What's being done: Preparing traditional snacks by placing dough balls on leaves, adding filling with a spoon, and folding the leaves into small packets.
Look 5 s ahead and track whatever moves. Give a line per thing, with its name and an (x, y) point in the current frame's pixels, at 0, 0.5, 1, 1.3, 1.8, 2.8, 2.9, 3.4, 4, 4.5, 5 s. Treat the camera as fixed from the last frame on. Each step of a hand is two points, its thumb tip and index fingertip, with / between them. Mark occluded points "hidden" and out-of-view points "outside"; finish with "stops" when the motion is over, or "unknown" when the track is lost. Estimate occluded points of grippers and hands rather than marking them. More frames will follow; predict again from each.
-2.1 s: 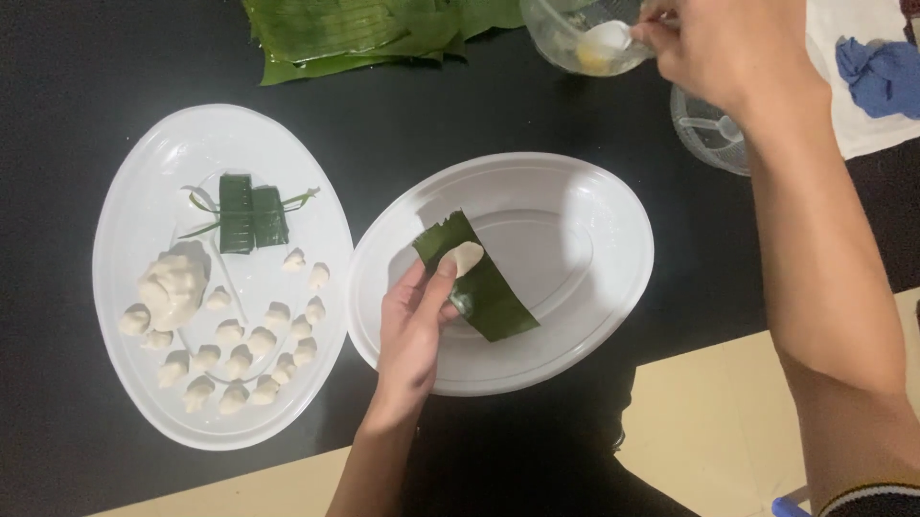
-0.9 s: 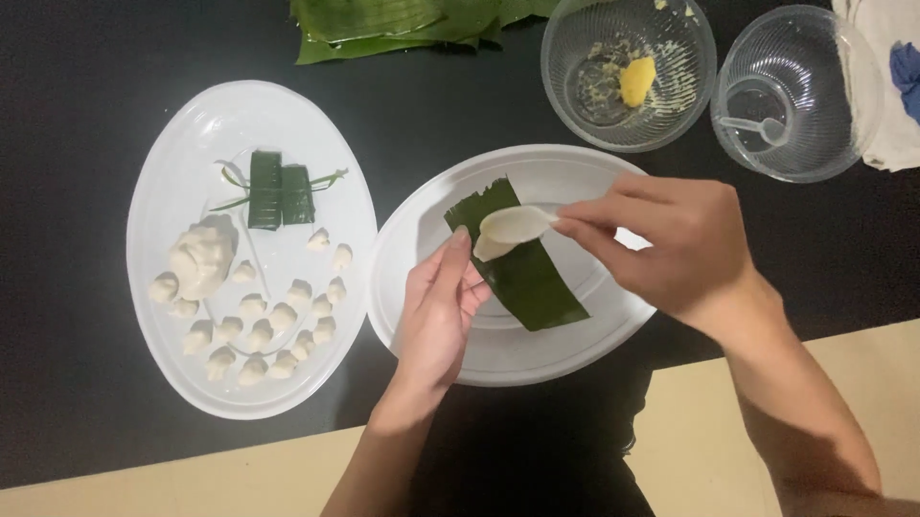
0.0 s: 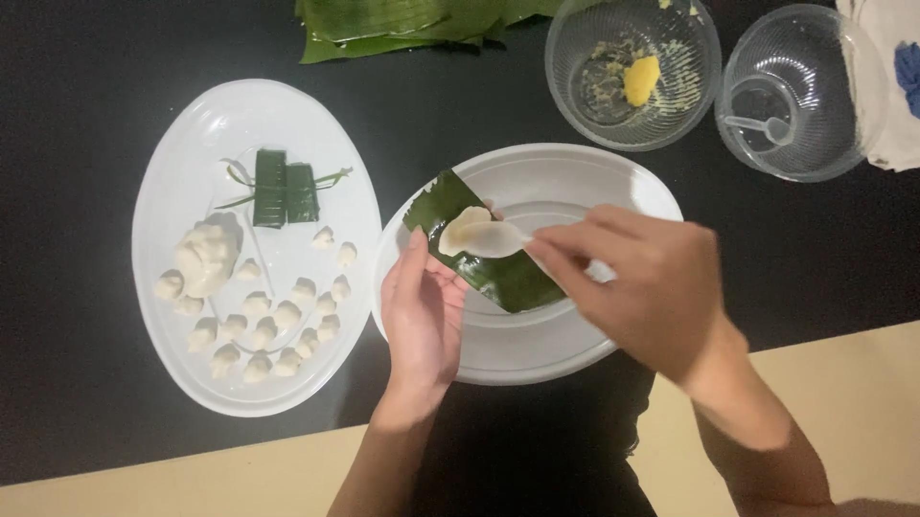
banana leaf wrapper: (486, 250) (490, 258) (496, 259) (492, 251) (477, 246) (509, 296) (513, 299) (535, 308) (546, 318) (468, 311) (449, 347)
flattened white dough piece: (463, 230) (468, 237) (479, 241) (474, 231) (457, 230) (501, 271) (507, 274) (531, 283) (544, 288) (458, 287) (428, 317)
white plastic spoon: (523, 240) (703, 77) (680, 65) (658, 71) (538, 223) (667, 122) (678, 125) stops
left hand: (418, 236)/(443, 276) (437, 237)/(457, 242) (451, 238)/(486, 226) (439, 231)/(484, 216) (418, 236)/(436, 277) (518, 299)/(518, 248) (525, 310)/(526, 251) (539, 296)/(548, 273) (554, 303)/(561, 295) (480, 311)/(473, 278) (443, 322)/(450, 293)
right hand: (535, 240)/(541, 243) (718, 84)/(732, 84) (713, 56)/(712, 52) (680, 76)/(680, 85) (549, 217)/(559, 232) (630, 110)/(659, 95) (593, 188)/(600, 183) (555, 288)/(560, 272) (562, 268)/(551, 252) (472, 255)/(462, 245) (458, 295)/(434, 297)

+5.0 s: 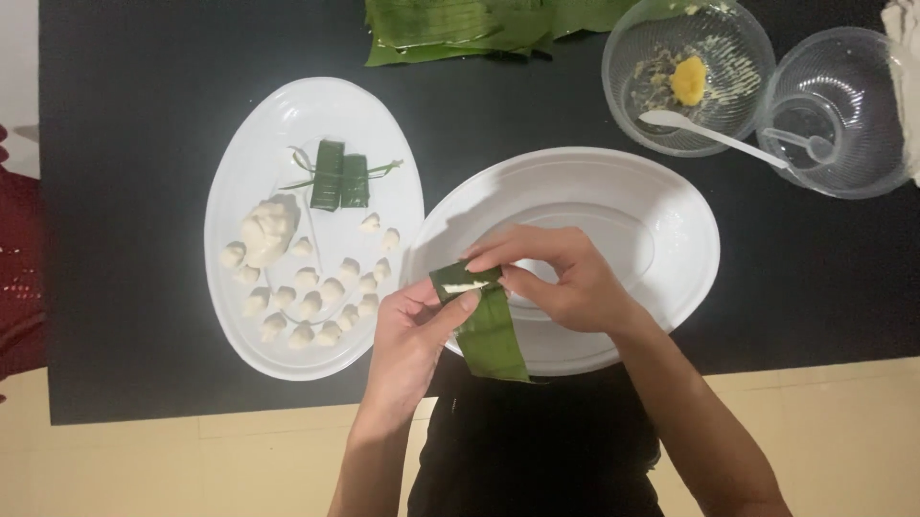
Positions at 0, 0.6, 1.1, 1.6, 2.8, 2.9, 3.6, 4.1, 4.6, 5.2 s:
banana leaf wrapper: (482, 316) (499, 320) (513, 305) (514, 308) (506, 289) (506, 287) (516, 278) (512, 274) (511, 258) (508, 257)
left hand: (478, 295)/(484, 271) (478, 274)/(502, 275) (499, 285)/(510, 261) (511, 281)/(511, 264) (511, 276)/(504, 256) (514, 275)/(505, 255) (490, 272)/(501, 266) (513, 290)/(503, 256) (510, 275)/(500, 255) (498, 264)/(492, 257)
right hand: (494, 267)/(473, 265) (514, 292)/(491, 280) (514, 269)/(505, 251) (523, 272)/(517, 259) (515, 275)/(515, 253) (515, 269)/(515, 251) (529, 264)/(522, 245) (544, 279)/(527, 267) (529, 267)/(528, 246) (517, 273)/(516, 250)

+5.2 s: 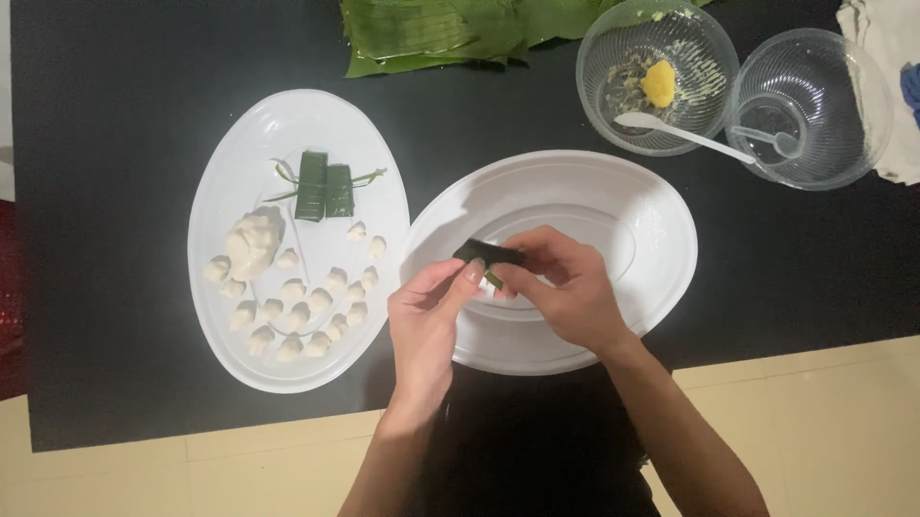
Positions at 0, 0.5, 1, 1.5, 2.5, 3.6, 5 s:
banana leaf wrapper: (489, 260) (471, 262) (478, 262) (482, 267) (523, 298) (476, 224) (505, 250)
left hand: (479, 268)/(474, 261) (479, 262)/(484, 242) (489, 261)/(503, 248) (503, 274)/(507, 264) (533, 313)/(548, 319) (479, 234)/(499, 229) (503, 266)/(518, 262)
right hand: (498, 275)/(496, 253) (489, 276)/(484, 252) (497, 277)/(505, 251) (511, 266)/(515, 253) (533, 290)/(540, 296) outside (566, 269)/(558, 271)

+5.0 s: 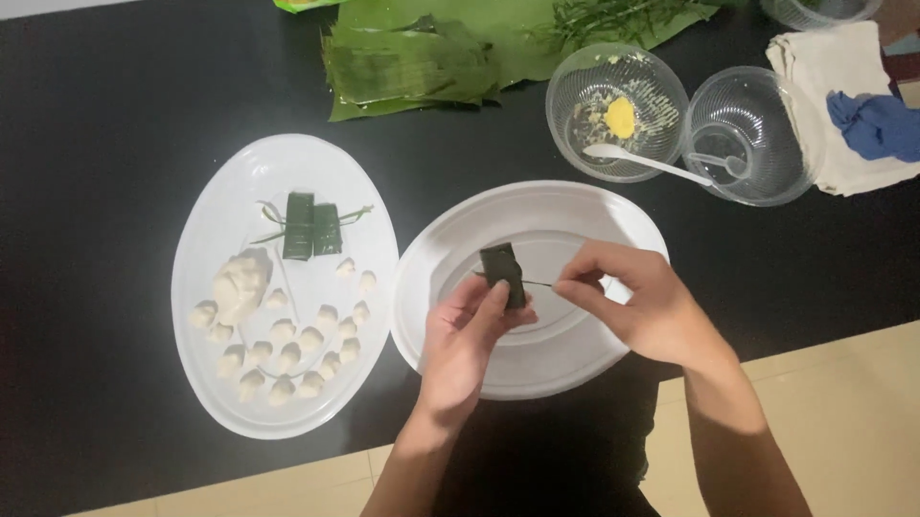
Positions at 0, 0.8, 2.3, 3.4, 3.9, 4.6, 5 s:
banana leaf wrapper: (503, 273) (527, 286) (497, 288) (506, 305) (514, 272) (553, 283) (546, 294)
thin leaf tie strip: (535, 283) (502, 288) (505, 289) (491, 300) (512, 295) (536, 286) (522, 301)
left hand: (503, 288)/(516, 284) (529, 298)/(539, 304) (494, 293)/(503, 308) (504, 316)/(510, 323) (505, 289)/(509, 277) (533, 302)/(540, 288) (505, 299)/(533, 339)
right hand: (562, 287)/(555, 290) (567, 284)/(571, 292) (535, 281)/(531, 277) (502, 297)/(496, 297) (515, 300)/(509, 304) (538, 285)/(537, 293) (524, 304)/(520, 307)

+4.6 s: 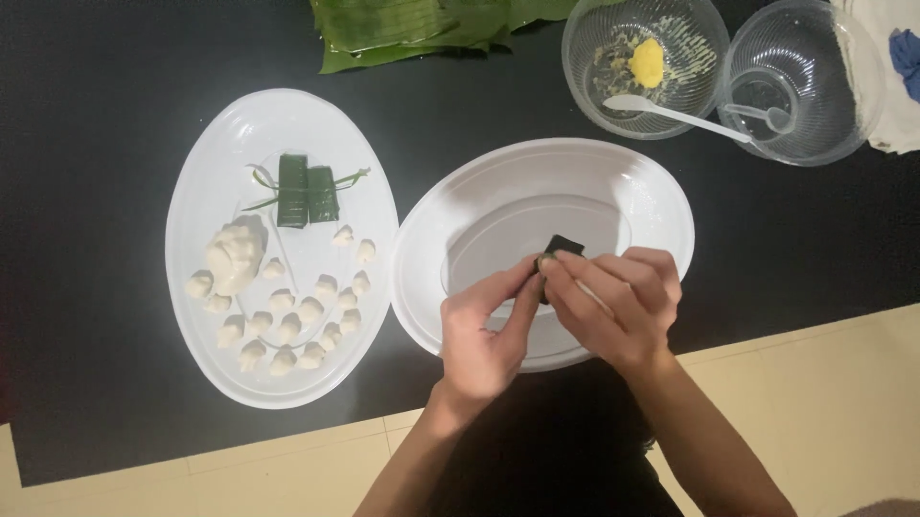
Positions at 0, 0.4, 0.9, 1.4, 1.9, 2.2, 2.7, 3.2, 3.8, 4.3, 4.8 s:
banana leaf wrapper: (561, 258) (552, 271) (524, 262) (525, 266) (521, 272) (527, 278) (527, 272) (502, 269) (429, 313) (276, 251) (271, 203)
thin leaf tie strip: (542, 261) (526, 278) (517, 276) (522, 274) (524, 281) (530, 283) (532, 276) (500, 276) (428, 303) (280, 235) (294, 211)
left hand: (538, 279)/(546, 264) (507, 276)/(537, 319) (492, 252)/(527, 269) (488, 249)/(527, 263) (487, 248)/(527, 258) (488, 252)/(528, 252) (468, 252)/(506, 234) (428, 246)/(467, 224) (357, 262)/(406, 244) (262, 232)/(279, 225) (242, 194)/(236, 188)
right hand: (544, 261)/(542, 270) (528, 280)/(523, 285) (518, 283)/(510, 280) (567, 289)/(532, 265) (547, 293)/(550, 291) (568, 277)/(568, 277) (582, 260)/(576, 263) (548, 264)/(542, 266) (446, 283)/(446, 280) (281, 217)/(287, 214) (279, 176)/(295, 182)

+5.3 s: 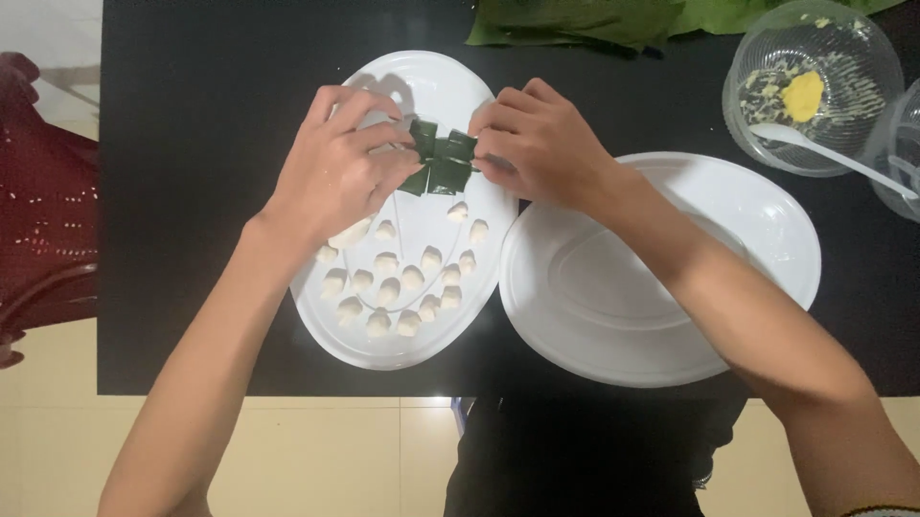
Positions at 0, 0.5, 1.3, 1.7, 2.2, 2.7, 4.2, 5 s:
white plastic spoon: (831, 155) (831, 155) (831, 155) (831, 155) (831, 155) (831, 155) (831, 155) (823, 123)
thin leaf tie strip: (454, 159) (465, 157) (481, 154) stops
white plastic dough spoon: (397, 214) (397, 214) (417, 59) (511, 187) (469, 200) (477, 187) stops
banana leaf piece: hidden hidden hidden hidden hidden hidden (687, 217) (678, 252)
left hand: (421, 157)/(414, 159) (331, 201)/(318, 197) (347, 288)/(341, 278) (479, 224)/(455, 222) (445, 245)/(441, 252) (435, 292)/(426, 277) (701, 203)/(705, 176) (627, 202)/(705, 192)
right hand: (476, 153)/(489, 156) (397, 128)/(413, 119) (390, 1)/(436, 14) (474, 171)/(483, 162) (476, 178)/(465, 198) (474, 93)/(489, 95) (730, 309)/(757, 261) (861, 119)/(851, 133)

